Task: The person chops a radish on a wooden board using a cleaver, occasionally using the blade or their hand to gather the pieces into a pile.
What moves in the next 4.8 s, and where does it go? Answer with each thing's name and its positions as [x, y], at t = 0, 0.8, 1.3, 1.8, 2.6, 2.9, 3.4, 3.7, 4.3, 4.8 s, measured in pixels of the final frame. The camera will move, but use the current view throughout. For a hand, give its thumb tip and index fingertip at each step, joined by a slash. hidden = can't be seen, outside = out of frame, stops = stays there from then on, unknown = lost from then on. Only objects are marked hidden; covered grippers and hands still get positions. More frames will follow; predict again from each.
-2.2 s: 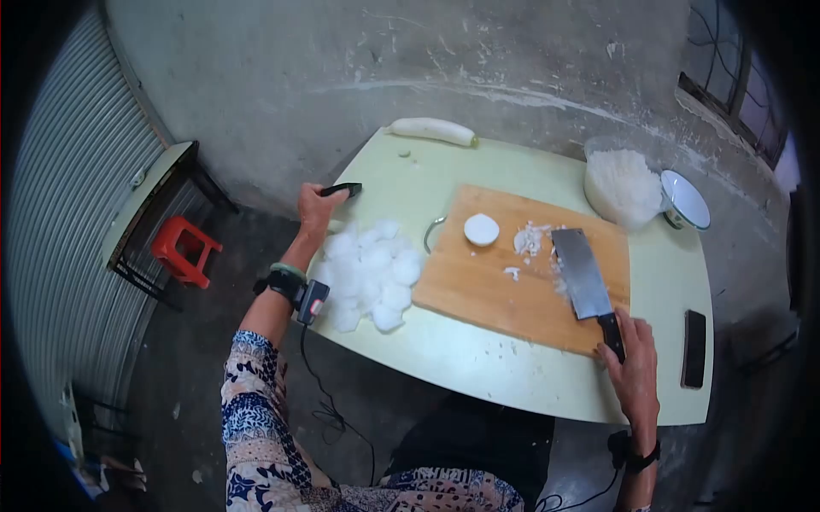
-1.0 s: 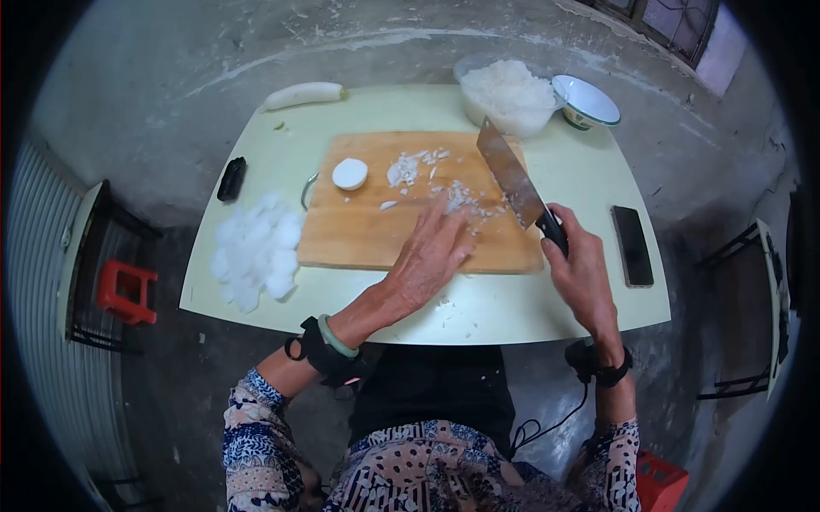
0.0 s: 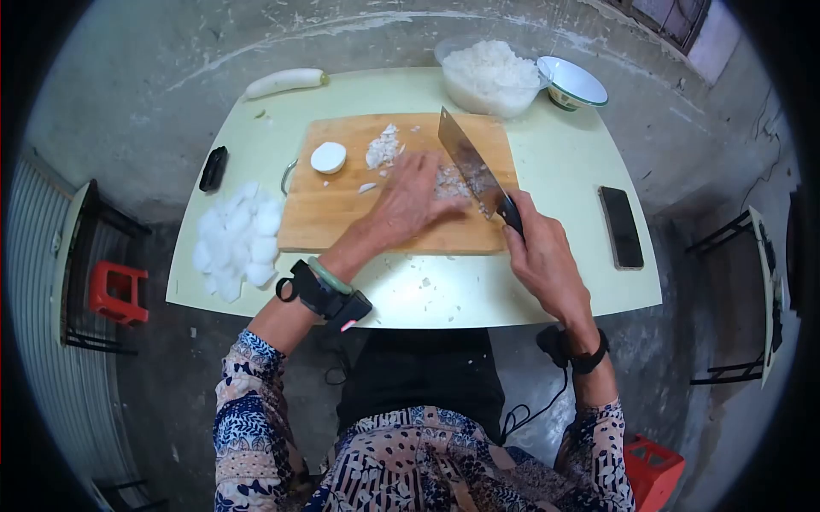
cleaver with black handle: [477, 174] [446, 161] [440, 162] [446, 159] [442, 157] [439, 149] [444, 149] [449, 143] [443, 160] [425, 164]
pile of finely chopped radish: [451, 183] [448, 181] [444, 180] [452, 180] [440, 183] [438, 177] [438, 177] [444, 177] [444, 181] [427, 183]
left hand: [454, 190]/[439, 156] [444, 200]/[428, 170] [442, 194]/[427, 166] [443, 190]/[432, 168] [427, 186]/[418, 173] [426, 184]/[416, 175] [421, 191]/[406, 174] [433, 185]/[420, 170] [427, 182]/[423, 172] [417, 186]/[409, 180]
right hand: [515, 233]/[510, 196] [492, 217]/[482, 174] [486, 214]/[477, 172] [494, 213]/[482, 172] [484, 216]/[475, 173] [485, 212]/[478, 167] [487, 214]/[479, 170] [489, 209]/[483, 165] [486, 217]/[476, 173] [473, 218]/[463, 175]

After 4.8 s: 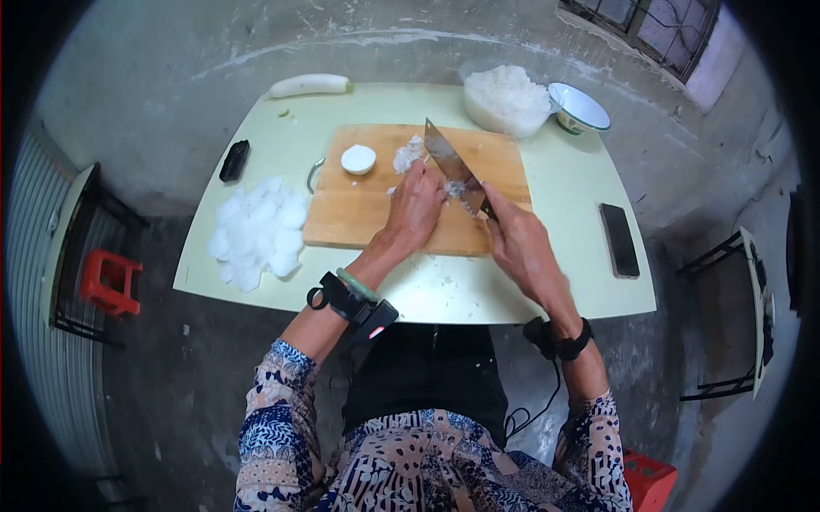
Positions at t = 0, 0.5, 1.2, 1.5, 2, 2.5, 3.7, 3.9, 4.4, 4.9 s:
cleaver with black handle: [457, 173] [470, 172] [483, 162] [471, 171] [468, 170] [466, 170] [487, 165] [500, 170] [479, 157] [479, 154]
pile of finely chopped radish: [454, 191] [468, 189] [468, 189] [466, 189] [463, 190] [463, 192] [469, 189] stops
left hand: [442, 194]/[435, 188] [445, 195]/[438, 189] [448, 185]/[455, 168] [450, 190]/[451, 177] [450, 194]/[444, 183] [450, 186]/[444, 181] [436, 172]/[441, 167] [451, 185]/[454, 180] [464, 196]/[455, 172] [453, 186]/[447, 176]
right hand: [497, 224]/[490, 185] [507, 218]/[500, 179] [516, 219]/[512, 183] [511, 220]/[504, 182] [505, 215]/[498, 179] [504, 215]/[497, 179] [516, 219]/[515, 179] [524, 228]/[526, 191] [510, 212]/[507, 175] [510, 214]/[507, 177]

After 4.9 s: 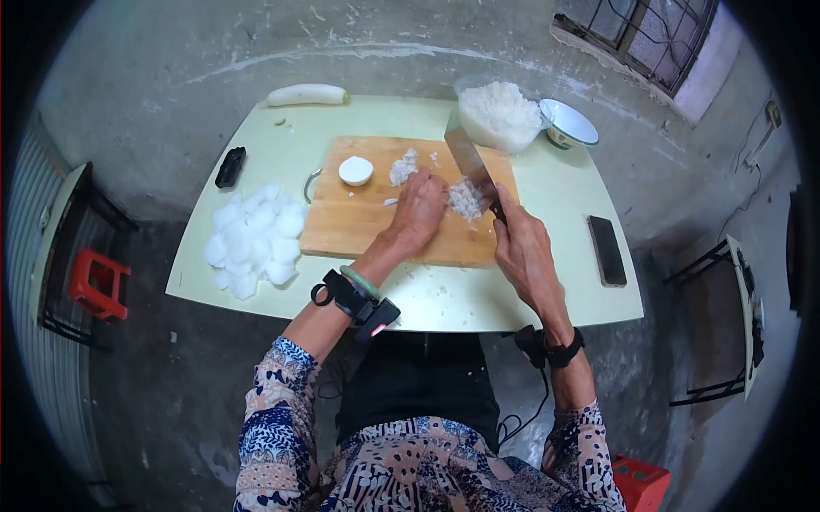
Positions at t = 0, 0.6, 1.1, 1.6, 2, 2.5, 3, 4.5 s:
cleaver with black handle: [474, 169] [461, 181] [469, 179] [458, 179] [470, 166] [467, 176] [466, 173] [489, 176]
left hand: [446, 199]/[441, 189] [440, 205]/[436, 196] [445, 199]/[447, 192] [447, 203]/[439, 193] [436, 204]/[432, 195] [433, 205]/[435, 188] [445, 205]/[440, 191] [466, 225]/[457, 207]

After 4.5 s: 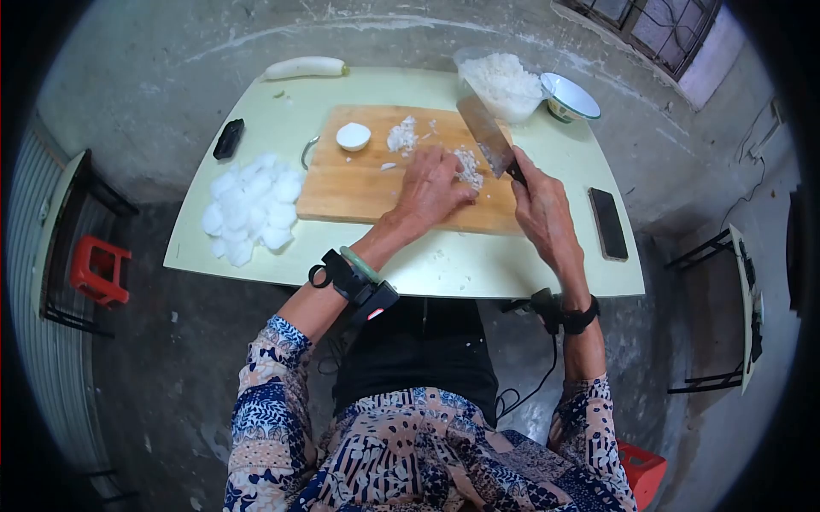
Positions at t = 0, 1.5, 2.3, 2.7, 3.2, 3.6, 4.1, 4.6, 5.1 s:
cleaver with black handle: [489, 138] [474, 134] [465, 146] [481, 139] [488, 148] [485, 157] [479, 151] [474, 168] [474, 168]
left hand: [466, 189]/[457, 171] [447, 165]/[443, 159] [441, 175]/[438, 167] [450, 164]/[446, 159] [445, 164]/[440, 150] [457, 170]/[470, 158] [459, 154]/[463, 138] [467, 177]/[470, 167] [456, 176]/[465, 163]
right hand: [519, 185]/[516, 152] [505, 185]/[498, 153] [503, 196]/[497, 163] [511, 188]/[510, 151] [520, 199]/[518, 163] [524, 198]/[522, 164] [515, 188]/[518, 156] [556, 153]/[563, 144] [527, 137]/[521, 126]

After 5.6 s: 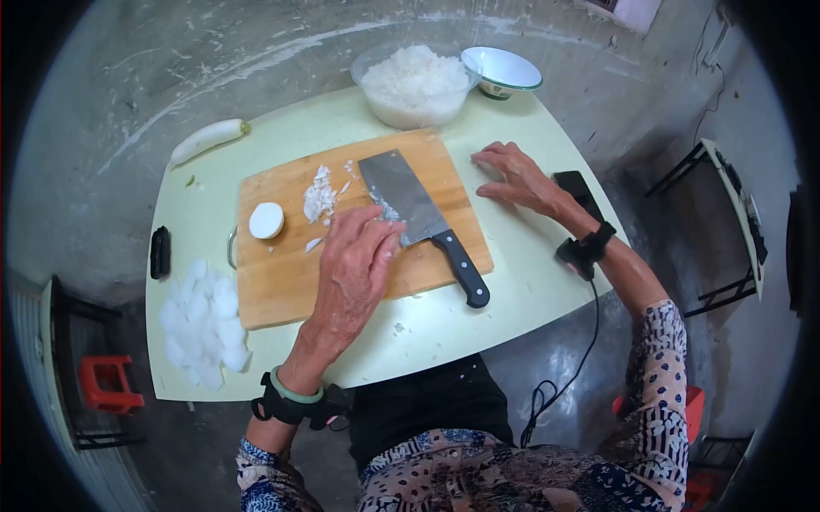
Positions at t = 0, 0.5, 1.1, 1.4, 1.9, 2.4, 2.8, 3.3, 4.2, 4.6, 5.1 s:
cleaver with black handle: [409, 205] [409, 205] [409, 205] [409, 205] [409, 205] [402, 206] [408, 159] [410, 170] [392, 183] [389, 172] [385, 189]
left hand: [390, 241]/[392, 227] [427, 266]/[436, 244] [372, 247]/[376, 228] [360, 268]/[357, 252] [339, 331]/[332, 317] [379, 333]/[385, 322] [355, 263]/[362, 246] [396, 228]/[377, 206] [379, 217]/[369, 214] [372, 215]/[362, 210] [370, 237]/[360, 227]
right hand: [484, 181]/[478, 163] [494, 189]/[497, 191] [476, 214]/[462, 210] [524, 284]/[533, 276] [473, 261]/[481, 240] [462, 256]/[465, 251] [478, 232]/[473, 205] [466, 238]/[450, 192] [449, 240]/[426, 192] stops

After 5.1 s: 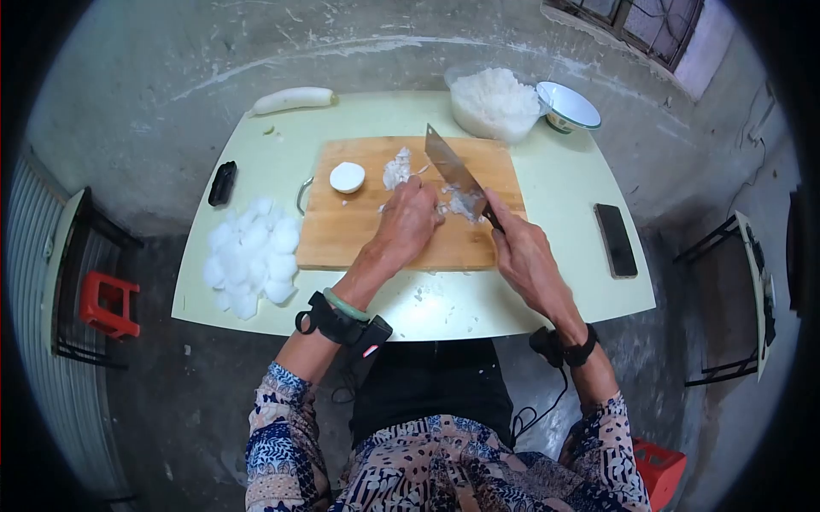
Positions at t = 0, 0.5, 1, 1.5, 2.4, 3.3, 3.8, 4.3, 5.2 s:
cleaver with black handle: [460, 178] [453, 177] [450, 179] [471, 175] [473, 165] [475, 189] [465, 185] [481, 188] [466, 185]
left hand: [437, 215]/[430, 204] [437, 207]/[428, 203] [434, 206]/[430, 202] [409, 197]/[408, 193] [434, 193]/[430, 185] [433, 200]/[437, 183] [437, 197]/[430, 191] [428, 177]/[427, 172] [433, 196]/[429, 192]
right hand: [504, 230]/[497, 186] [494, 236]/[483, 191] [493, 237]/[483, 189] [507, 229]/[499, 186] [511, 227]/[506, 183] [518, 247]/[510, 205] [508, 242]/[500, 198] [529, 249]/[521, 204] [510, 240]/[501, 197]

